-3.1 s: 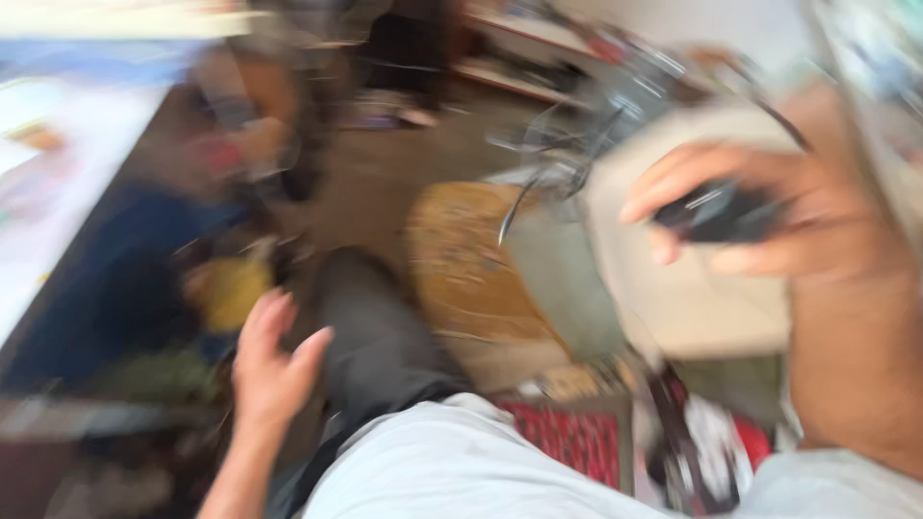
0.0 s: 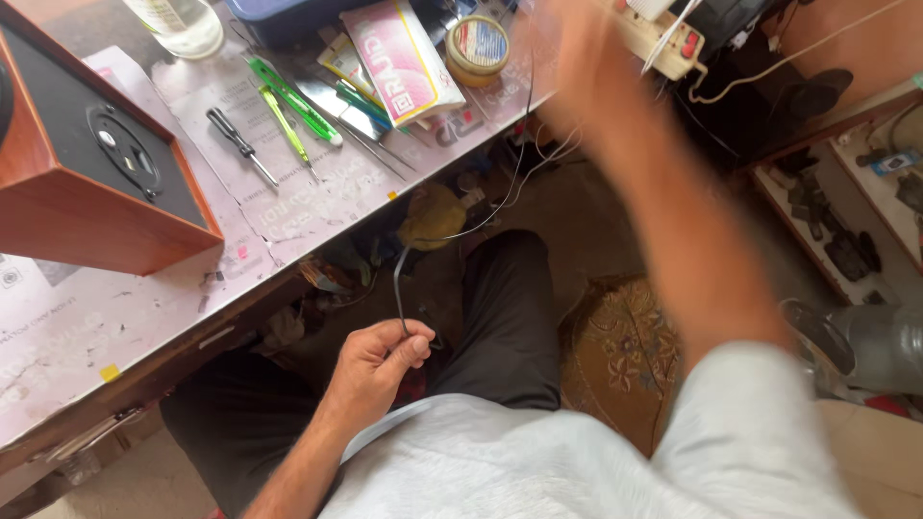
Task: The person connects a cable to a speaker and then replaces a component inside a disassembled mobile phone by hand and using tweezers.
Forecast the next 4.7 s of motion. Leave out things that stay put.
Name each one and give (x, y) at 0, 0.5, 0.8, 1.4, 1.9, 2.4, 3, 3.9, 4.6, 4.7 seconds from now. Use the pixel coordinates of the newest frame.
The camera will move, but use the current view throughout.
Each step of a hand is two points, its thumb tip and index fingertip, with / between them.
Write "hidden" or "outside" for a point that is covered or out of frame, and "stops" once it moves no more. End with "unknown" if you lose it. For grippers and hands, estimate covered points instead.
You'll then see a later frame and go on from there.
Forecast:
wooden speaker with black handle: (89, 166) (89, 166) (89, 166) (89, 166) (89, 166) (89, 166) (99, 143) (77, 191) (78, 198) (77, 199)
black charger with cable: (433, 242) (376, 217) (392, 215) (447, 296) (511, 145) (338, 169) (237, 181) (155, 204) (142, 218) (138, 214)
left hand: (424, 340)/(433, 338) (385, 299)/(401, 293) (390, 307)/(404, 305) (399, 296)/(406, 304) (402, 351)/(389, 328) outside (101, 88)/outside outside outside outside

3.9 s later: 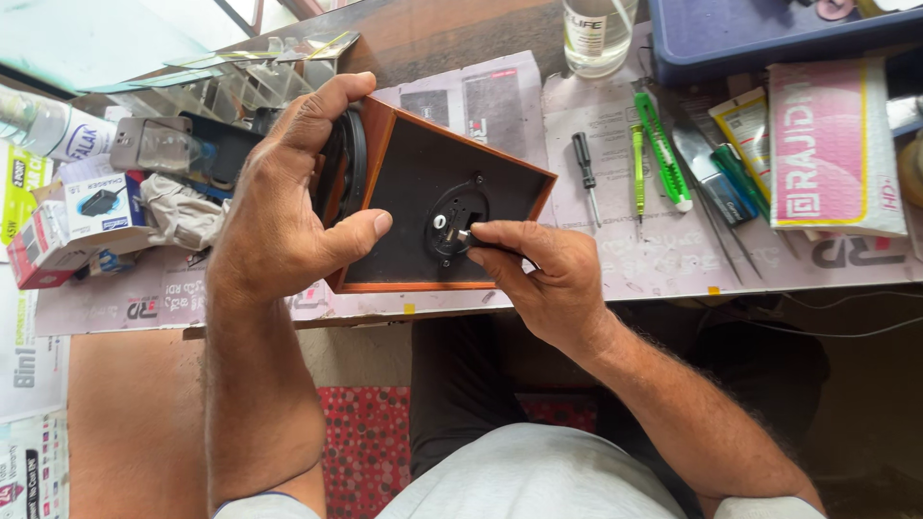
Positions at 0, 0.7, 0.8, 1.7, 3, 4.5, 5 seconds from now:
wooden speaker with black handle: (433, 202) (431, 208) (430, 208) (443, 218) (462, 184) stops
black charger with cable: (479, 239) (464, 245) (463, 238) (481, 247) (502, 234) (575, 332) (570, 337)
left hand: (374, 220)/(362, 81) (368, 240)/(338, 109) (368, 241)/(338, 111) (421, 256)/(379, 108) (467, 232)/(424, 85) (473, 230)/(438, 82) (473, 230)/(442, 82)
right hand: (473, 257)/(475, 232) (464, 258)/(463, 245) (464, 250)/(463, 248) (475, 241)/(504, 271) (499, 223)/(512, 254) stops

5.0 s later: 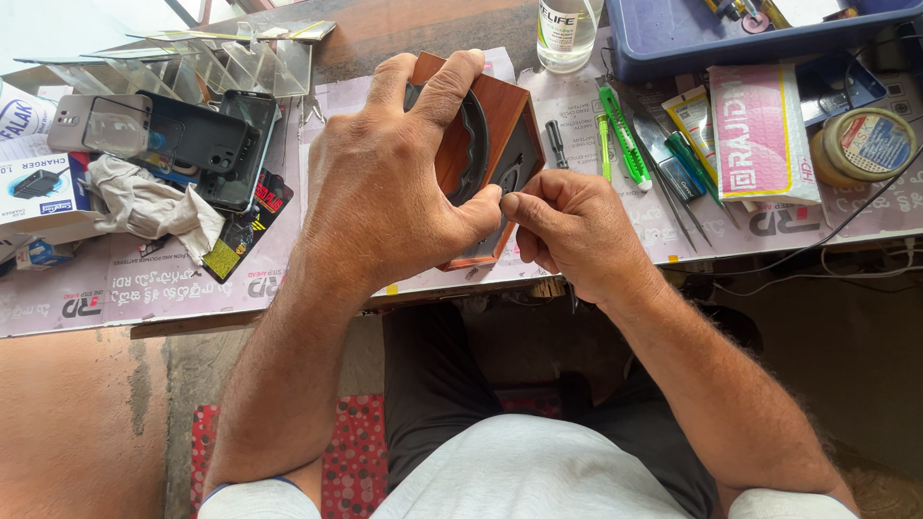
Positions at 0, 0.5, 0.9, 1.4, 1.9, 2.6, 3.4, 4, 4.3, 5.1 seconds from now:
wooden speaker with black handle: (476, 156) (478, 158) (478, 156) (480, 156) (483, 160) (383, 205) (371, 205) (472, 164) (484, 163) (487, 152)
black charger with cable: (571, 298) (574, 300) (567, 304) (567, 306) (538, 234) (484, 329) (484, 329) (559, 289) (654, 230) (650, 221)
left hand: (485, 196)/(465, 54) (487, 199)/(472, 52) (489, 197)/(470, 54) (494, 199)/(475, 50) (479, 200)/(462, 53) (294, 253)/(254, 110) (283, 244)/(242, 115) (479, 173)/(433, 29) (522, 145)/(478, 50) (524, 142)/(479, 54)
right hand: (507, 197)/(518, 225) (507, 199)/(518, 226) (509, 199)/(514, 226) (511, 198)/(516, 226) (527, 194)/(513, 218) (478, 248)/(508, 170) (476, 241)/(492, 168) (500, 207)/(500, 179) (504, 200)/(512, 180) (511, 197)/(514, 177)

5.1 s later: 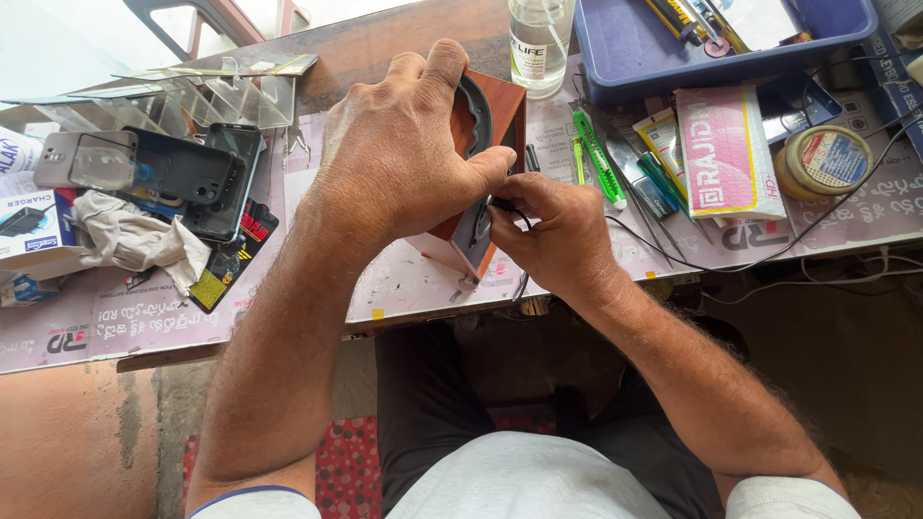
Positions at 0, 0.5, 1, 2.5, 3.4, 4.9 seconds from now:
wooden speaker with black handle: (464, 170) (470, 179) (477, 177) (484, 172) (476, 169) (495, 168)
black charger with cable: (627, 231) (626, 231) (639, 222) (647, 208) (645, 209) (654, 205)
left hand: (500, 160)/(452, 77) (486, 177)/(442, 64) (480, 174)/(426, 50) (490, 167)/(446, 51) (490, 170)/(450, 47) (494, 183)/(449, 55)
right hand: (492, 211)/(495, 192) (488, 212)/(495, 194) (491, 203)/(493, 194) (489, 203)/(508, 198) (482, 196)/(514, 205) (513, 200)/(512, 195)

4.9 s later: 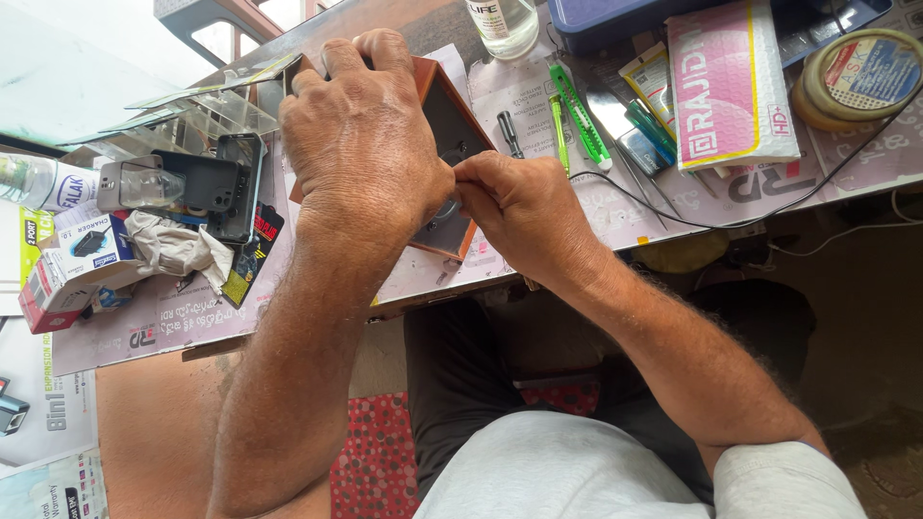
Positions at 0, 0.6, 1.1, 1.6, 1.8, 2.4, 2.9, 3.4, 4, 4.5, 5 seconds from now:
wooden speaker with black handle: (433, 156) (425, 154) (411, 154) (397, 175) (396, 177) (395, 173) (398, 172) (398, 173) (406, 169) (395, 173) (339, 197)
black charger with cable: (609, 180) (601, 184) (609, 187) (590, 219) (577, 218) (575, 214) (572, 199) (570, 201) (583, 197) (474, 279) (474, 279)
left hand: (437, 171)/(358, 42) (435, 178)/(351, 38) (426, 176)/(351, 43) (419, 178)/(338, 52) (420, 179)/(336, 54) (430, 185)/(341, 50) (437, 175)/(353, 45) (439, 171)/(355, 42) (452, 179)/(364, 49) (378, 166)/(320, 40) (285, 212)/(228, 117)
right hand: (452, 190)/(452, 184) (445, 192)/(453, 187) (440, 188)/(446, 177) (426, 196)/(434, 186) (425, 200)/(437, 195) (431, 195)/(444, 199) (442, 203)/(444, 202) (442, 206)/(444, 203) (445, 208)/(448, 187) (533, 161)/(525, 147) (473, 214)/(469, 163)

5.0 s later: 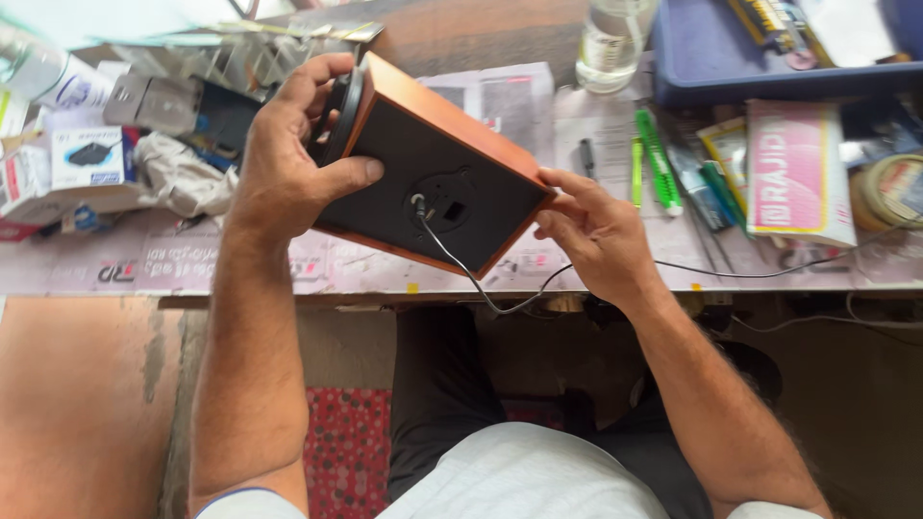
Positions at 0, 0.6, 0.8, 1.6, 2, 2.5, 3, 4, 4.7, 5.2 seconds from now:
wooden speaker with black handle: (425, 170) (417, 170) (430, 165) (464, 167) (437, 180) (419, 178) (467, 182) stops
left hand: (377, 170)/(352, 65) (366, 168)/(340, 67) (387, 156)/(351, 64) (497, 79)/(405, 88) (396, 132)/(384, 109) (471, 152)/(374, 82) (422, 175)/(416, 63) (409, 179)/(422, 65) stops
right hand: (541, 217)/(544, 171) (530, 217)/(532, 173) (555, 195)/(563, 162) (466, 257)/(525, 156) (482, 249)/(517, 175) (481, 244)/(453, 213) (473, 278)/(502, 224) (467, 282)/(480, 220) (468, 286)/(473, 223) (462, 282)/(464, 239)

